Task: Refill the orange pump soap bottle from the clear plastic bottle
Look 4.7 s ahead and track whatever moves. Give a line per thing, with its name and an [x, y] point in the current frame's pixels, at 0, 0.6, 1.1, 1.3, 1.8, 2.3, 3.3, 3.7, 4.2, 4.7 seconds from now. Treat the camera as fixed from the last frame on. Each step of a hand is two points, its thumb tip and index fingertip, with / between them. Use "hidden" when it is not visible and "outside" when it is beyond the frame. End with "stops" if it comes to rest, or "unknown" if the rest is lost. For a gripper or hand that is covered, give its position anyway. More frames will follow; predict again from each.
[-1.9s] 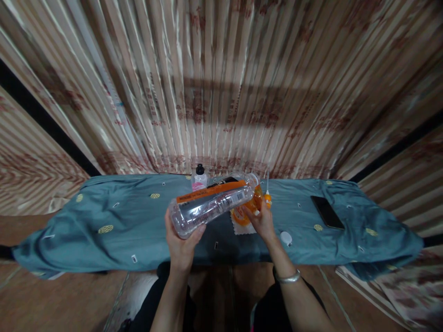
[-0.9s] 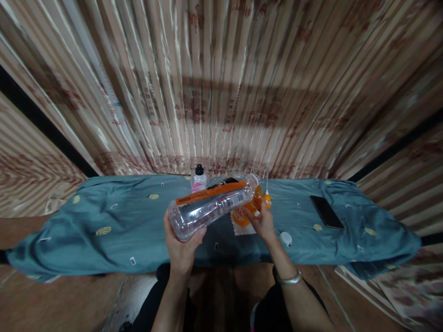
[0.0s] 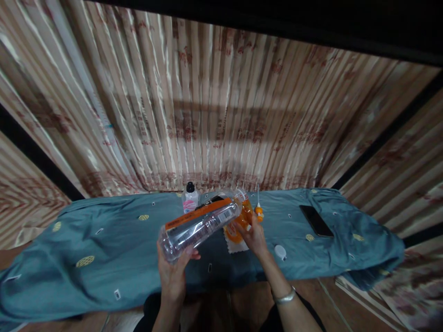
left hand: [189, 244]/[170, 228] [191, 244]/[167, 227] [193, 246]/[168, 228] [196, 249]/[168, 227] [197, 252]/[171, 227] [195, 256]/[166, 229] [193, 255]/[165, 227] stops

